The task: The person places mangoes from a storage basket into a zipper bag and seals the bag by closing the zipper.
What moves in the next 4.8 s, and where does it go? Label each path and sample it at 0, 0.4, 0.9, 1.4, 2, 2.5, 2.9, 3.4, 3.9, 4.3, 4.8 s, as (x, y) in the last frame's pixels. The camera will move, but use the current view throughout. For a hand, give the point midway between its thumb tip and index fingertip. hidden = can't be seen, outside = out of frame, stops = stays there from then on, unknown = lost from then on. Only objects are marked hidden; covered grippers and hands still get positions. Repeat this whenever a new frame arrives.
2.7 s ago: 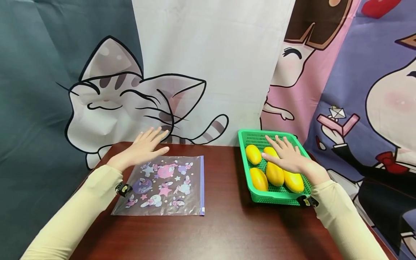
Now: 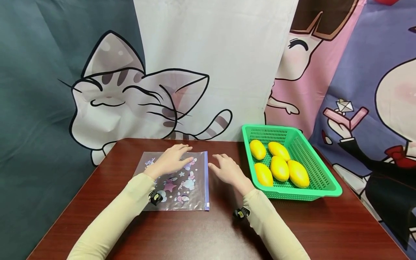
left hand: (192, 154) (195, 157) (201, 165) (204, 169) (205, 173) (203, 172) (200, 170) (196, 166) (195, 164) (192, 164) (191, 161)
right hand: (211, 160) (210, 165) (211, 166) (213, 167) (213, 168) (212, 168) (210, 167) (206, 166) (201, 165) (200, 166) (198, 166)

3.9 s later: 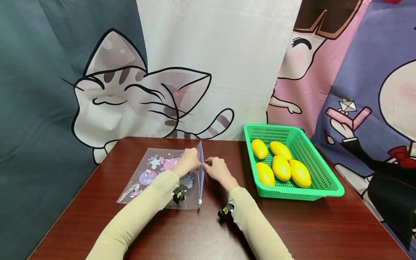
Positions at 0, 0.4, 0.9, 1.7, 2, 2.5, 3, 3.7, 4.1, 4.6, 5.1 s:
left hand: (196, 163) (194, 163) (193, 160) (191, 157) (189, 155) (187, 152) (181, 149) (177, 150) (172, 146) (174, 148) (177, 150)
right hand: (203, 164) (201, 165) (200, 166) (200, 168) (201, 169) (200, 170) (202, 174) (202, 176) (204, 178) (201, 178) (198, 174)

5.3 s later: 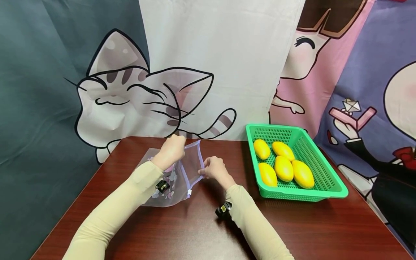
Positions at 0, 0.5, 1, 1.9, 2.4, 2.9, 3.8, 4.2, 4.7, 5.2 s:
right hand: (200, 172) (203, 169) (208, 166) (214, 164) (221, 164) (232, 157) (254, 150) (260, 150) (262, 150) (269, 155)

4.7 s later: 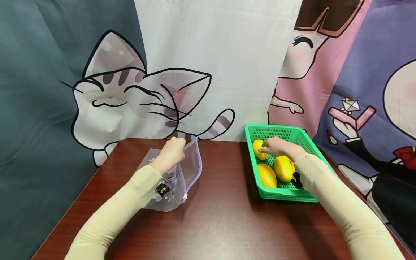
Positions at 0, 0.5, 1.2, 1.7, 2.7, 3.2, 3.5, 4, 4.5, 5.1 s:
yellow mango: (283, 169) (283, 169) (283, 169) (283, 170) (283, 173) (283, 173) (283, 173) (282, 169) (282, 163) (283, 155)
right hand: (261, 150) (268, 156) (278, 161) (276, 161) (277, 165) (278, 163) (278, 162) (278, 162) (278, 156) (281, 151)

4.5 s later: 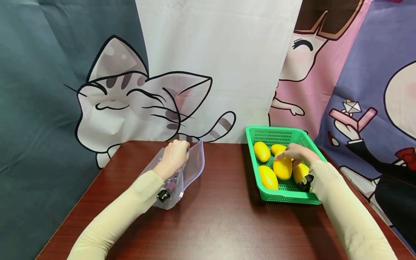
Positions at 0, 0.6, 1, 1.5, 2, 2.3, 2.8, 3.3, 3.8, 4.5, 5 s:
yellow mango: (283, 165) (283, 157) (282, 154) (282, 151) (276, 149) (273, 148) (264, 146) (255, 146) (244, 147) (227, 154) (218, 160)
right hand: (280, 158) (282, 153) (282, 150) (284, 143) (278, 140) (273, 140) (264, 138) (256, 139) (245, 140) (226, 150) (216, 158)

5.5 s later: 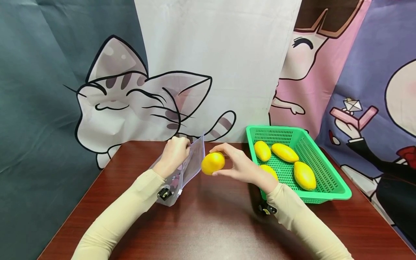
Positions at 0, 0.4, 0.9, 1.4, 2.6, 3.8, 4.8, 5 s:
yellow mango: (213, 163) (208, 163) (201, 164) (199, 162) (174, 179) stops
right hand: (212, 164) (207, 166) (201, 168) (198, 166) (213, 151) (239, 147) (260, 151) (262, 154)

